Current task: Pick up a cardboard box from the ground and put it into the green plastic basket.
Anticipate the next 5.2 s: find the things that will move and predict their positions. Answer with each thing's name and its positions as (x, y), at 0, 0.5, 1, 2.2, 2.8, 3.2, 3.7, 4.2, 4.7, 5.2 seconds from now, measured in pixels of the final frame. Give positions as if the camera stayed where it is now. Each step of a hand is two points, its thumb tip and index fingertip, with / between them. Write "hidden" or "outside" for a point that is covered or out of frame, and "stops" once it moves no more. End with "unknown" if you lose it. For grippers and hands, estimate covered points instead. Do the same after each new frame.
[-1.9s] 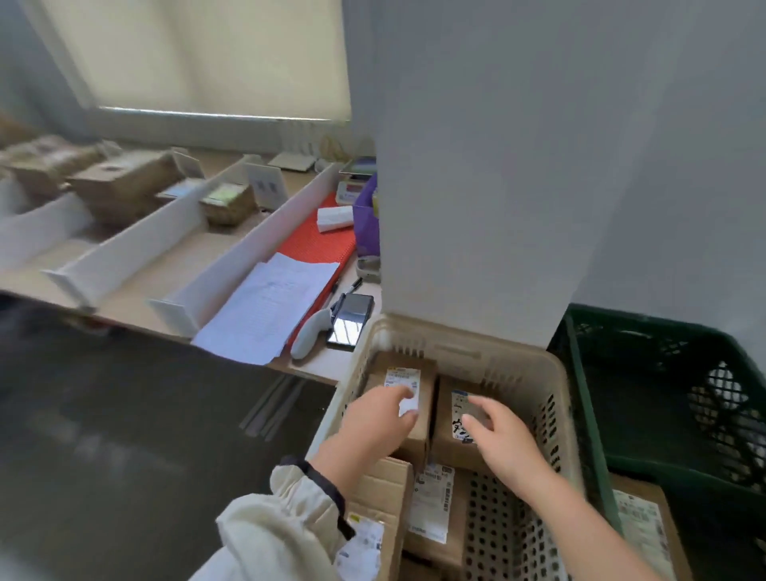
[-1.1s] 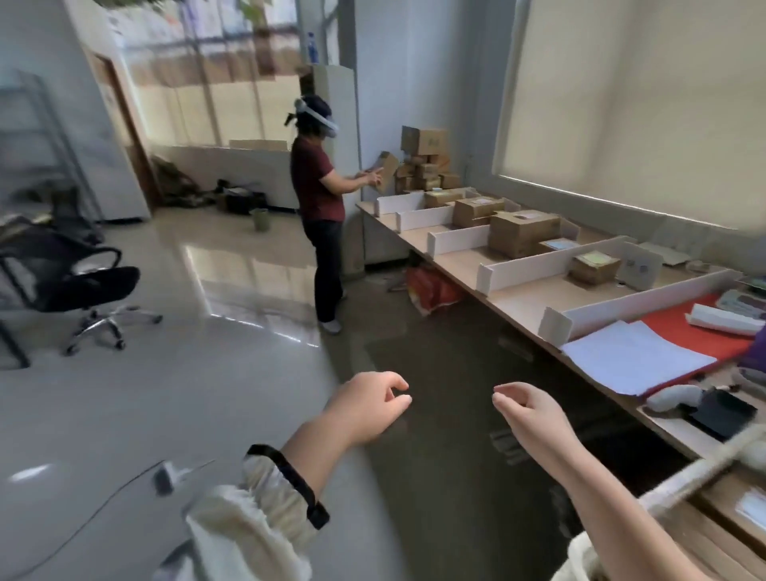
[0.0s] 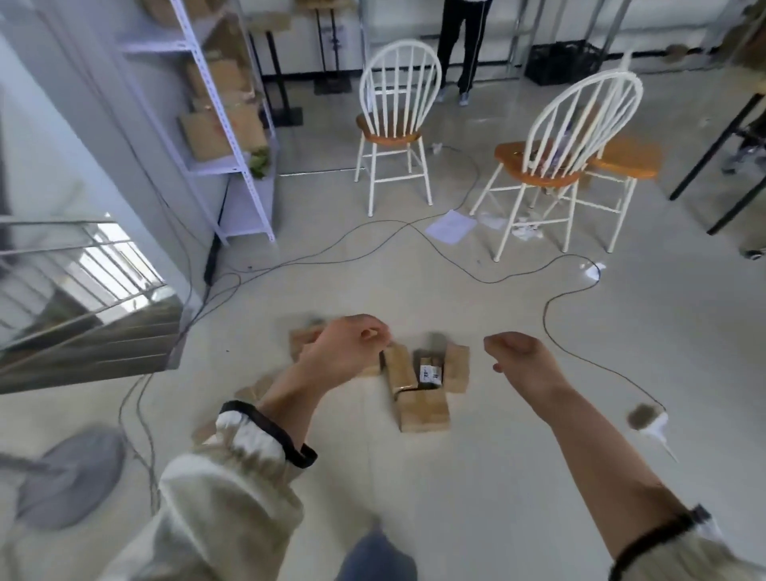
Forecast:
small cardboard box with purple tape and black handwriting: (430, 370) (430, 370) (430, 370) (429, 376) (421, 375) (421, 374) (438, 324) (497, 231) (518, 189) (696, 305)
left hand: (387, 334)/(392, 342) (412, 285)/(415, 289) (429, 360)/(429, 361) (418, 388)/(410, 384) (410, 379)/(406, 380) (413, 376)/(407, 379) (421, 323)/(420, 324) (457, 241)/(460, 245) (472, 198)/(473, 201) (632, 266)/(631, 275)
right hand: (492, 344)/(492, 357) (471, 296)/(472, 308) (459, 364)/(455, 368) (433, 369)/(432, 359) (430, 377)/(437, 383) (435, 374)/(439, 382) (458, 338)/(454, 344) (533, 263)/(527, 255) (555, 234)/(540, 226) (705, 397)/(745, 387)

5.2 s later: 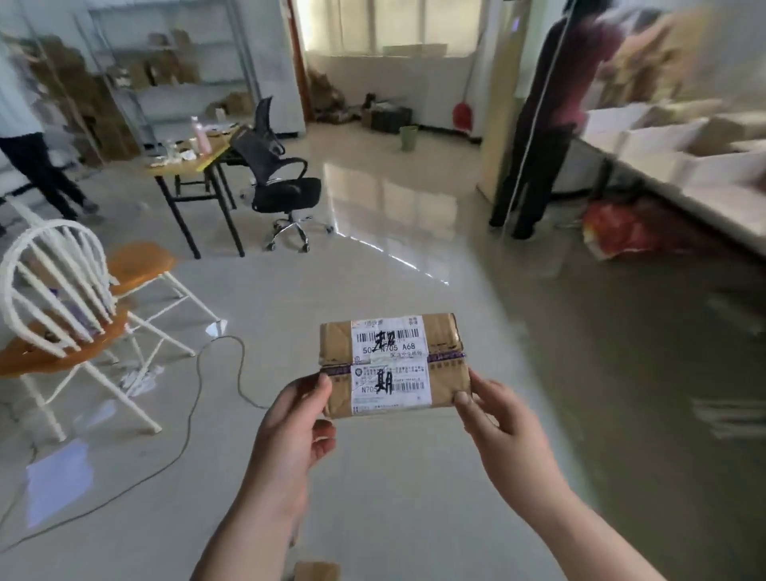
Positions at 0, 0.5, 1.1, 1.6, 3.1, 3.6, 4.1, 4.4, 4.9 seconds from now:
small cardboard box with purple tape and black handwriting: (393, 364) outside hidden hidden hidden hidden hidden hidden hidden
left hand: (327, 377)/(336, 383) outside unknown
right hand: (454, 392)/(445, 362) outside unknown

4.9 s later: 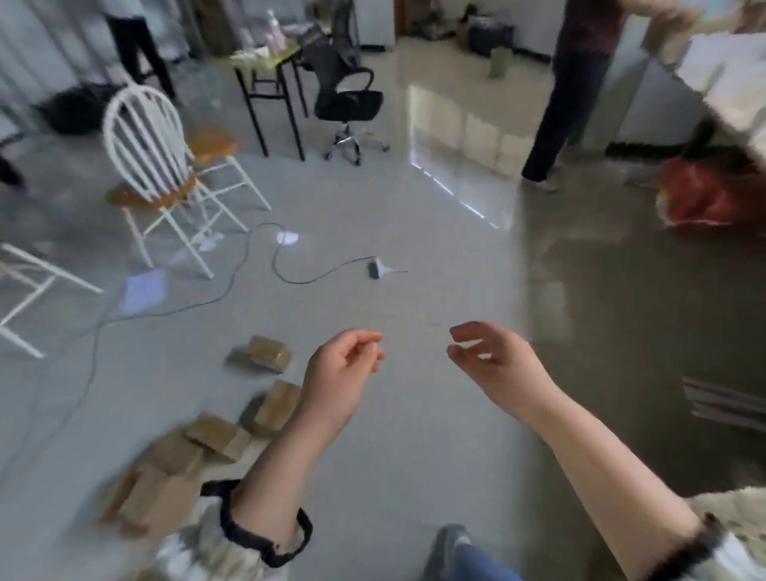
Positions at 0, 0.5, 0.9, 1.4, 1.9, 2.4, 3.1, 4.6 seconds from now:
cardboard box with pale blue note on its label: (269, 353) (269, 353) (269, 353) (269, 353) (261, 354) (252, 369) (252, 369) (206, 289)
left hand: (369, 348)/(384, 343) (166, 378)/(173, 365) (124, 359)/(135, 353) (189, 359)/(192, 354) (239, 384)/(242, 386) (243, 381)/(246, 381) (243, 380)/(238, 382) (188, 297)/(183, 291)
right hand: (449, 345)/(448, 334) (260, 319)/(257, 323) (197, 302)/(196, 309) (225, 323)/(227, 325) (261, 364)/(258, 340) (258, 366)/(255, 361) (258, 365)/(259, 361) (219, 279)/(210, 283)

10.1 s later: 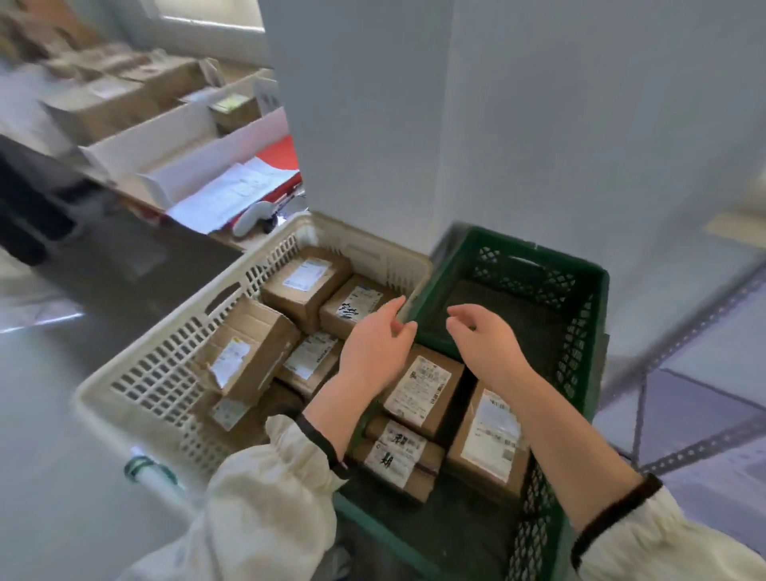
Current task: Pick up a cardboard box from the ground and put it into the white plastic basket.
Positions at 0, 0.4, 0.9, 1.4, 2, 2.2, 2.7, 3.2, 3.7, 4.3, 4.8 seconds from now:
left hand: (414, 317)/(403, 288) (114, 380)/(100, 343) unknown
right hand: (449, 313)/(446, 300) (220, 345)/(219, 330) outside unknown

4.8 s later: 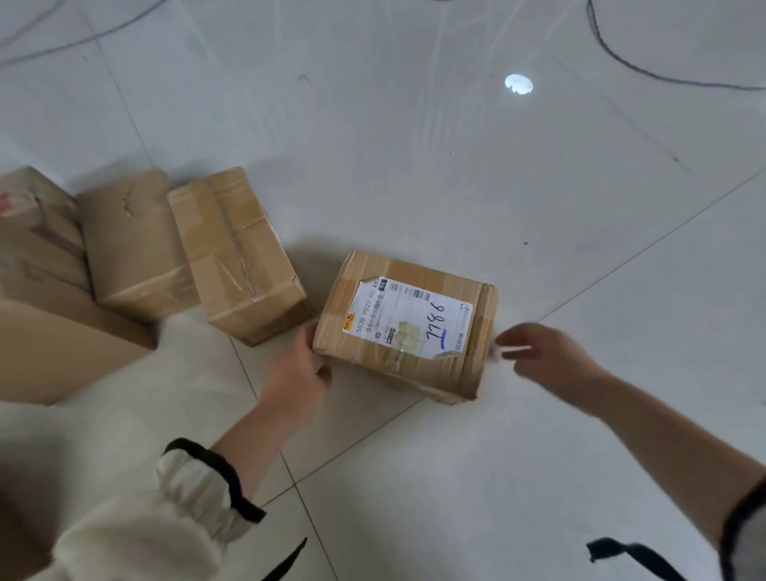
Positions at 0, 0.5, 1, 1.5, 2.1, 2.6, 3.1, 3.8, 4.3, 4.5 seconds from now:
cardboard box with label marked 7786: (406, 325) (398, 330) (401, 333) (399, 330) outside hidden hidden hidden hidden hidden
left hand: (332, 362)/(324, 322) (332, 337)/(349, 337) (347, 350)/(349, 332) (344, 344)/(366, 344) unknown
right hand: (518, 365)/(497, 344) (449, 352)/(441, 326) (441, 366)/(435, 342) (454, 354)/(429, 336) unknown

